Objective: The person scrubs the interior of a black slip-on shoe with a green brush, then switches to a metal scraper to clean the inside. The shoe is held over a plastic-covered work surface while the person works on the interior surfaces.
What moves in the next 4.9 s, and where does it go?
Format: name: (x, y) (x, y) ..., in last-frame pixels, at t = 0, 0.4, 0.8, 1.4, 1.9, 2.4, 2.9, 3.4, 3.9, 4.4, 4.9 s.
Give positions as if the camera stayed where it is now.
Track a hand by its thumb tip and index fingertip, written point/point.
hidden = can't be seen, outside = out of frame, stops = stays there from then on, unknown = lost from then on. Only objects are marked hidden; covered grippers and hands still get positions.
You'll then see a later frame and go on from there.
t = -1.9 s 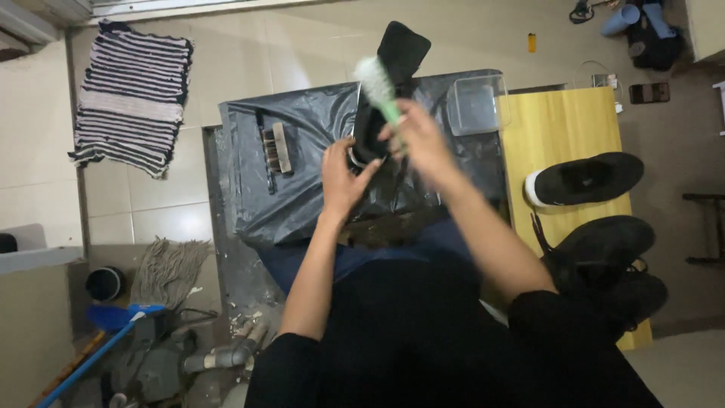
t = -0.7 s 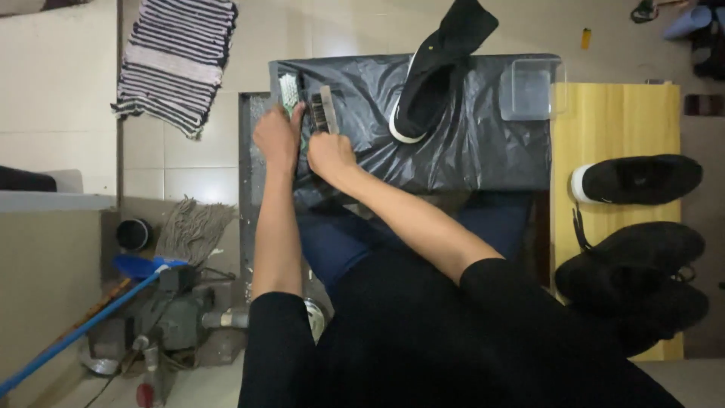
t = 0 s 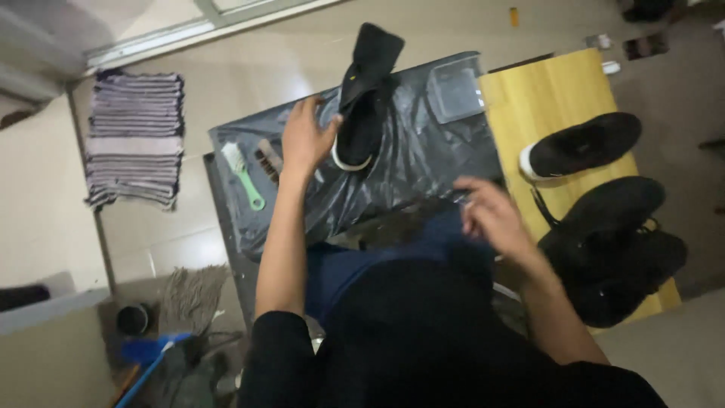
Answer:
black slip-on shoe with raised tongue: (362, 111) (355, 106) (357, 107) (358, 106) (350, 93) (349, 87) (358, 99) (349, 86) (357, 97) (349, 97) (351, 94)
thin dark scraper brush: (386, 120) (481, 84) (465, 88) (396, 100) hidden hidden hidden hidden hidden hidden (380, 120)
left hand: (338, 119)/(322, 102) (351, 103)/(333, 104) (343, 100)/(337, 112) (337, 98)/(339, 104) (336, 101)/(338, 101) (337, 102)/(338, 105) (335, 101)/(334, 97) (337, 103)/(337, 103) (335, 100)/(336, 101) (380, 154)/(333, 121) (396, 150)/(335, 118)
right hand: (472, 208)/(458, 186) (496, 113)/(498, 91) (473, 126)/(475, 102) (414, 127)/(407, 108) (374, 107)/(373, 106) (359, 112)/(362, 114) (406, 144)/(410, 140) (354, 110)/(357, 112) (408, 140)/(415, 139) (365, 104)/(368, 108) (393, 132)/(402, 130)

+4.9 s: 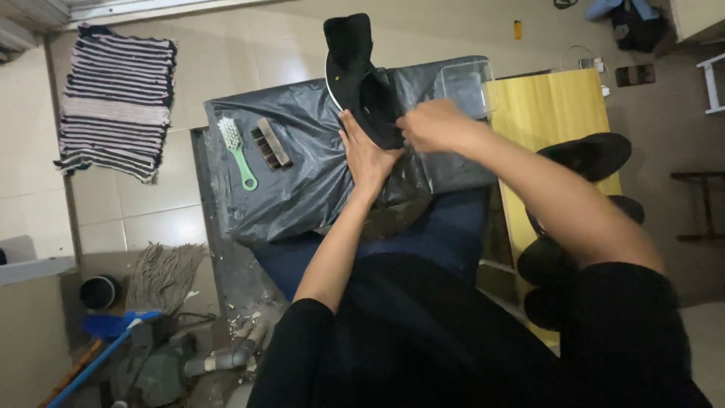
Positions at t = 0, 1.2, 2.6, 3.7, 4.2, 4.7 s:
thin dark scraper brush: (393, 120) (407, 108) hidden hidden hidden hidden
right hand: (406, 135)/(415, 133) (435, 120)/(432, 111) (375, 86)/(386, 100) (378, 97)/(371, 83) (403, 125)/(402, 120) (394, 115)/(400, 118)

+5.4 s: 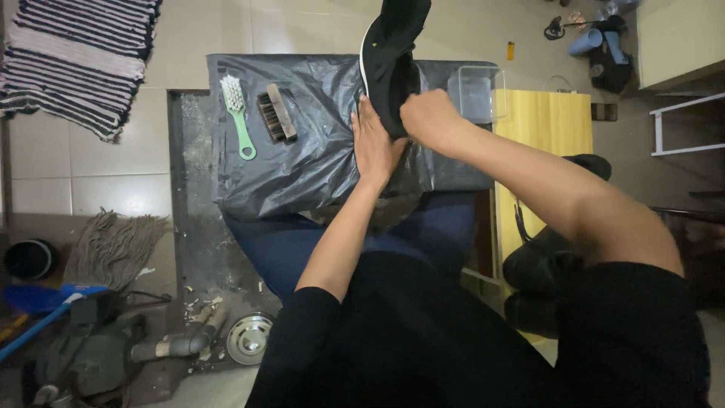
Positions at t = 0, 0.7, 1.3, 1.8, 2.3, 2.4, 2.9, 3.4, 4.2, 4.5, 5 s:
thin dark scraper brush: hidden hidden (486, 93) (451, 109) (377, 117) (382, 112) (376, 119) (382, 117) (396, 103) (386, 115) (389, 108)
left hand: (405, 142)/(366, 99) (404, 142)/(367, 99) (401, 138)/(363, 95) (381, 141)/(340, 87) (379, 136)/(347, 98) (378, 136)/(347, 98) (374, 135)/(346, 96) stops
right hand: (412, 114)/(416, 114) (419, 100)/(411, 88) (509, 115)/(490, 90) (475, 132)/(467, 120) (397, 127)/(393, 130) (405, 122)/(401, 124) (400, 128)/(396, 132) (404, 126)/(401, 128) (417, 114)/(416, 119) (407, 125)/(403, 129) (408, 120)/(405, 125)

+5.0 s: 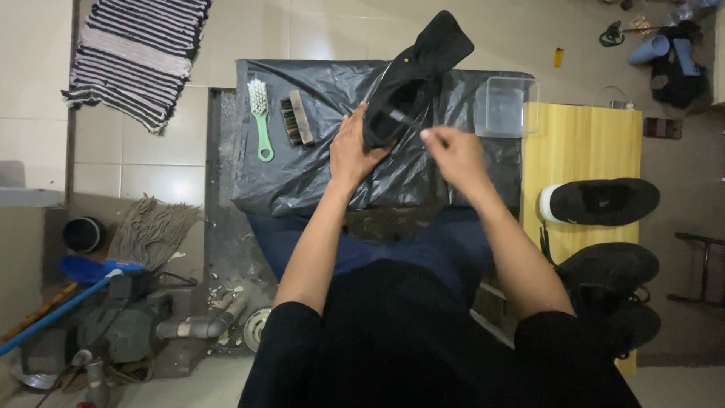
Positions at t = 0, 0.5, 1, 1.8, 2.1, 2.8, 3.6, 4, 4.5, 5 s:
thin dark scraper brush: (407, 120) (417, 107) (413, 121) (396, 136) (436, 121) (410, 144) (404, 131) (409, 123) (423, 110) (403, 133)
right hand: (425, 134)/(423, 137) (429, 129)/(436, 146) (432, 143)/(444, 161) (413, 154)/(429, 166) (450, 142)/(467, 156) (416, 172)/(428, 187) (421, 151)/(430, 169) (427, 138)/(435, 159) (440, 125)/(446, 152) (420, 147)/(418, 153)

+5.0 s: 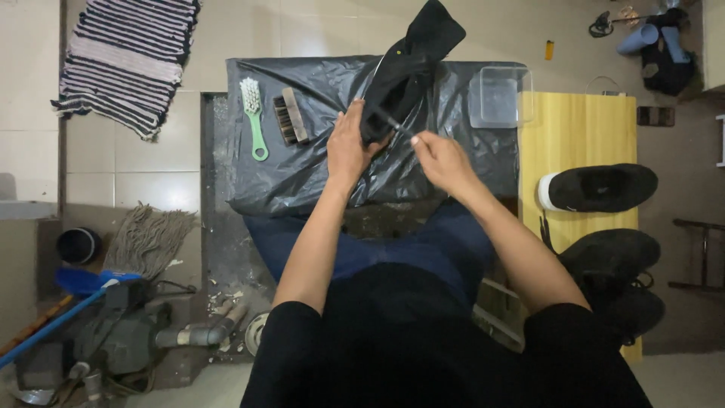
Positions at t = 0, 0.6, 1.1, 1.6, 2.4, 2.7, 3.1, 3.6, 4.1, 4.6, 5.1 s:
thin dark scraper brush: (398, 127) (409, 111) (397, 137) (400, 122) (402, 119) (387, 136) (411, 107) (388, 132) (410, 109) (389, 138) (388, 128)
left hand: (381, 145)/(362, 101) (391, 137)/(361, 101) (383, 142)/(364, 102) (386, 133)/(370, 101) (389, 130)/(372, 100) (380, 142)/(371, 101) (386, 133)/(371, 101) (378, 140)/(371, 101) (387, 131)/(370, 99) (375, 142)/(371, 101) (373, 142)/(370, 101)
right hand: (415, 141)/(413, 147) (429, 128)/(435, 131) (416, 144)/(414, 161) (415, 140)/(429, 153) (413, 138)/(430, 148) (406, 149)/(414, 170) (424, 126)/(432, 124) (404, 148)/(402, 154) (424, 126)/(429, 131) (408, 152)/(410, 166) (406, 138)/(409, 154)

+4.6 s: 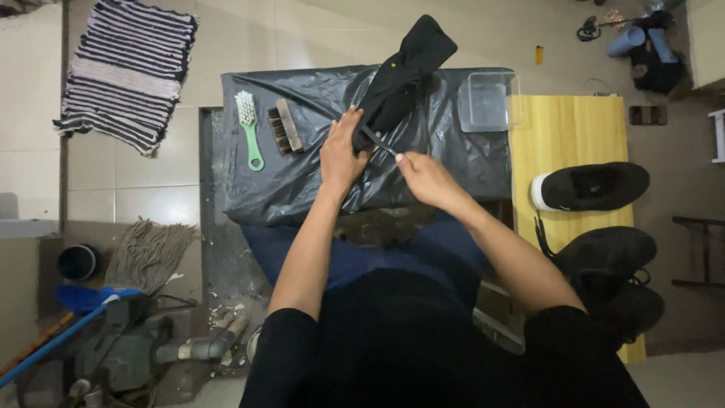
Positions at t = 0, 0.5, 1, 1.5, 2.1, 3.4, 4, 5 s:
thin dark scraper brush: (382, 144) (380, 134) (418, 81) (398, 114) (386, 125) (399, 107) (403, 100) (402, 108)
left hand: (368, 149)/(363, 109) (366, 149)/(361, 108) (374, 141)/(361, 108) (376, 140)/(361, 108) (364, 148)/(361, 109) (379, 138)/(361, 109) (367, 144)/(362, 108) (388, 141)/(362, 108)
right hand: (400, 157)/(403, 170) (397, 143)/(401, 159) (427, 99)/(444, 115) (416, 124)/(431, 136) (405, 138)/(417, 150) (415, 125)/(426, 129) (421, 116)/(424, 122) (416, 124)/(428, 129)

